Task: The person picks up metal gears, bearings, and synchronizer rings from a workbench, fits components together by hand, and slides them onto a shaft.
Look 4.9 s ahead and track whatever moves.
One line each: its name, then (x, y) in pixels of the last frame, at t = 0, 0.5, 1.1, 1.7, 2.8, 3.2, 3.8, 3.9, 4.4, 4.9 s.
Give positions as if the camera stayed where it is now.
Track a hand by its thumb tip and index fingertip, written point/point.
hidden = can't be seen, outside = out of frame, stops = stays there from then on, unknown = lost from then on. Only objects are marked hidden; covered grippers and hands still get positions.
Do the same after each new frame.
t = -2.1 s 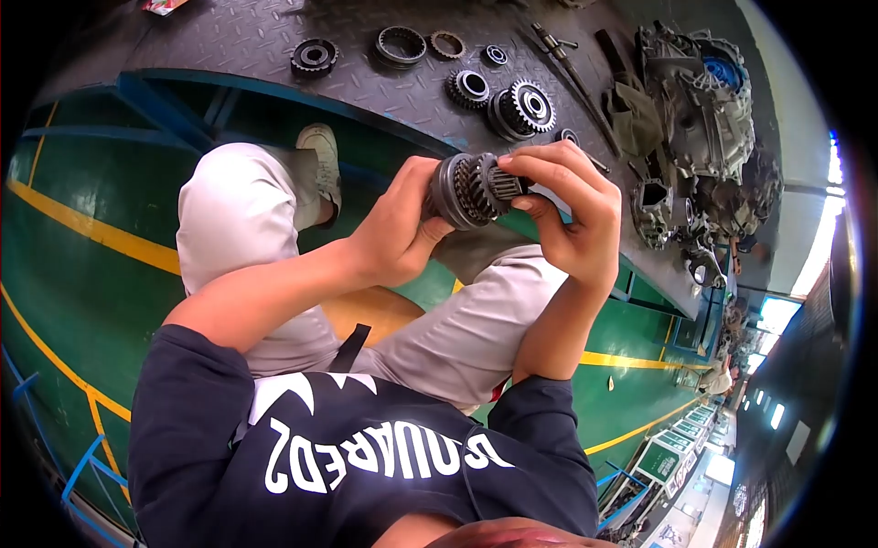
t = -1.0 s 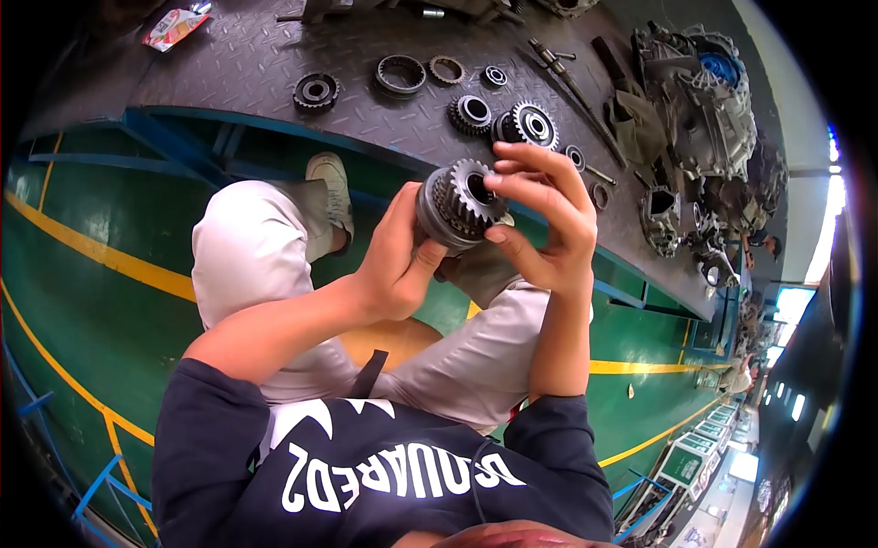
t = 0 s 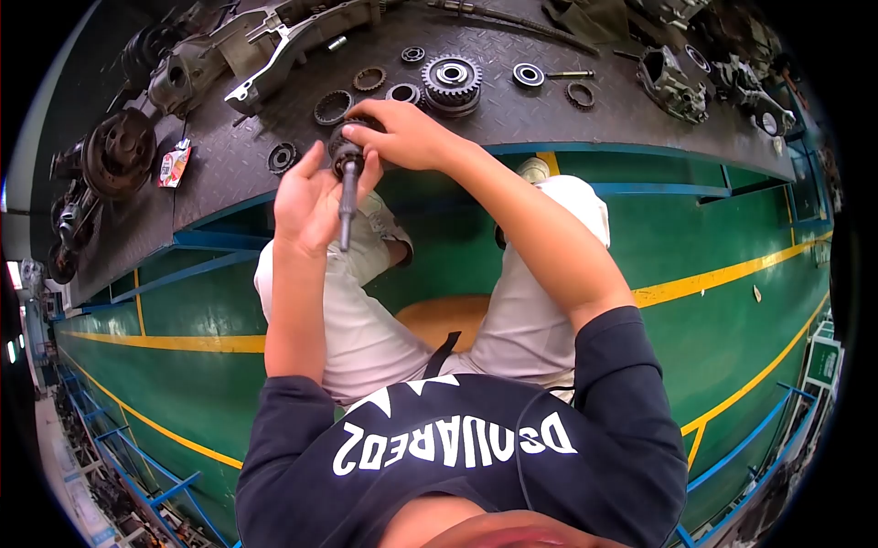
short shaft with gear cluster: (353, 151) (344, 131) (341, 125) (360, 126) (367, 123) stops
large stacked gear assembly: (451, 82) (451, 82) (451, 82) (451, 82) (449, 81) (442, 85) (436, 93) (430, 96) (436, 92) hidden
left hand: (321, 143)/(367, 140) (316, 121)/(361, 142) (310, 140)/(328, 115) (350, 147)/(365, 109) (459, 257)/(453, 228) (479, 237)/(481, 223) (475, 213)/(480, 201) (487, 224)/(492, 203) (495, 223)/(500, 205) (486, 227)/(494, 218)
right hand: (351, 134)/(352, 115) (365, 131)/(366, 102) (358, 150)/(376, 113) (386, 141)/(380, 125) (462, 102)/(441, 44) (461, 97)/(426, 32) (443, 114)/(435, 73) (433, 113)/(418, 67) (444, 119)/(415, 59) (420, 99)/(415, 75)

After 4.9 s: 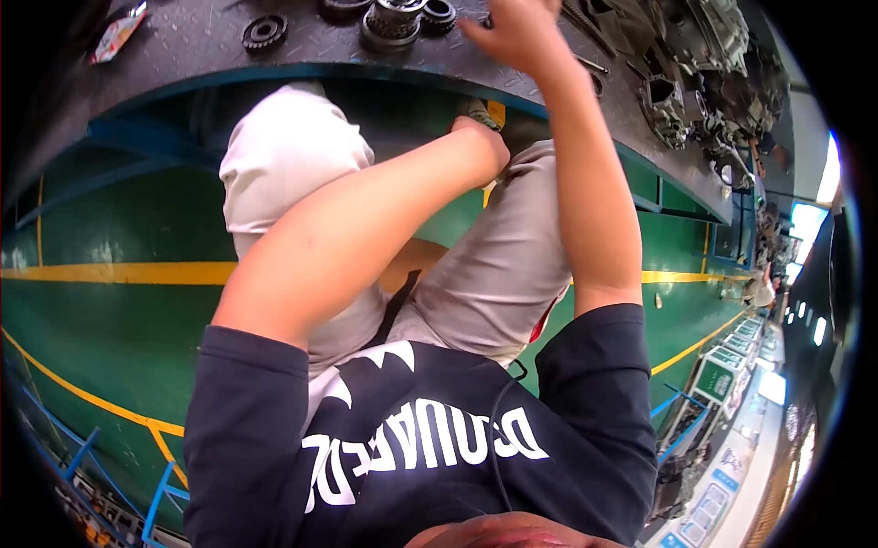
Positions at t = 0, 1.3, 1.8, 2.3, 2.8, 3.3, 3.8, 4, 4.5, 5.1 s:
left hand: (470, 173)/(477, 167) (465, 188)/(470, 180) (471, 198)/(474, 177) (473, 198)/(473, 178) (476, 198)/(478, 179) (472, 199)/(477, 180) (468, 199)/(471, 181) (463, 199)/(466, 184) (457, 193)/(464, 186) (475, 205)/(479, 187)
right hand: (466, 21)/outside (535, 18)/(546, 1) (527, 16)/outside (539, 21)/(543, 18) (531, 24)/(536, 20) (531, 21)/(537, 16) (538, 21)/(544, 19) (537, 21)/(540, 15) outside (532, 7)/(545, 7)

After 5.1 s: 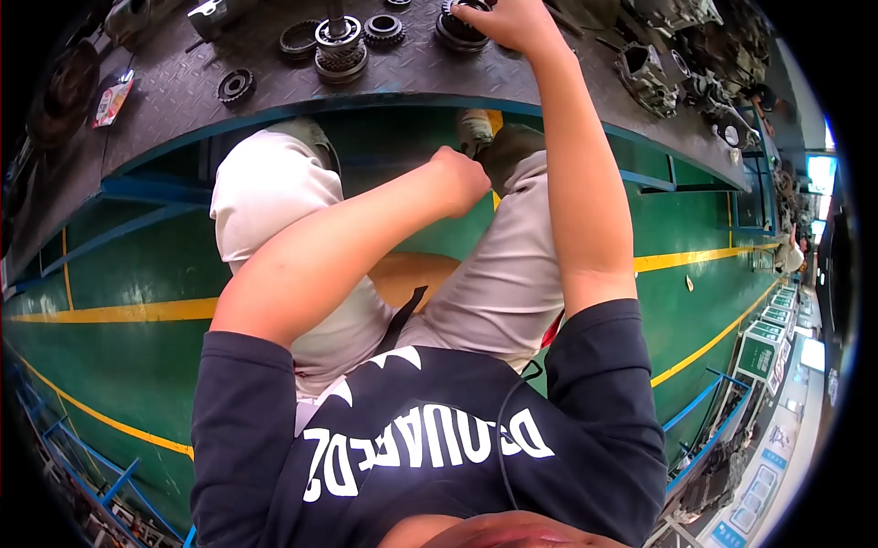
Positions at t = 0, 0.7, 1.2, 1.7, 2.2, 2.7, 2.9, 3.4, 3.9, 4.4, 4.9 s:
bronze synchronizer ring: (469, 7) (469, 8) (476, 6) (517, 2) (500, 20) stops
silver ball bearing: (508, 48) (508, 48) (508, 48) (508, 48) (514, 36) (490, 1) (479, 4) stops
left hand: (460, 210)/(463, 192) (456, 211)/(463, 192) (457, 210)/(463, 192) (456, 210)/(461, 193) (457, 211)/(462, 193) (459, 215)/(464, 197) (458, 212)/(462, 194) (455, 212)/(461, 196) (448, 221)/(454, 201) (436, 204)/(447, 178) (451, 7)/outside
right hand: (462, 6)/(479, 2) (477, 17)/outside (500, 5)/outside (507, 0)/outside (503, 50)/(511, 23) (480, 12)/outside (475, 16)/outside (521, 44)/(509, 14) (548, 8)/outside outside unknown

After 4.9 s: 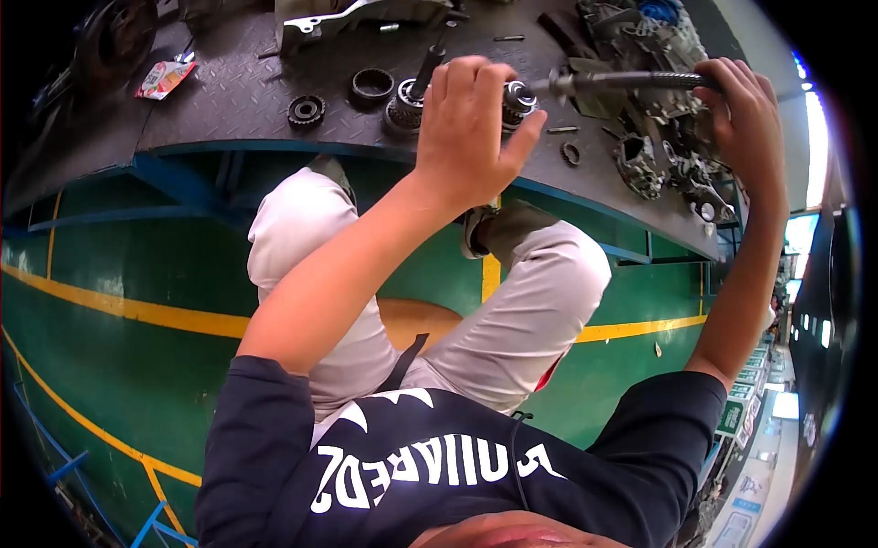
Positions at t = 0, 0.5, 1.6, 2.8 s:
short shaft with gear cluster: (407, 105) (407, 105) (413, 110) (402, 129)
long splined steel shaft: (631, 81) (627, 120) (585, 192) (449, 230)
left hand: (539, 118)/(520, 90) (531, 153)/(509, 185) (435, 79)/(433, 88) (429, 99)/(432, 112)
right hand: (711, 87)/(708, 71) (702, 154)/(703, 113) (571, 157)/(543, 167) (458, 205)/(425, 191)

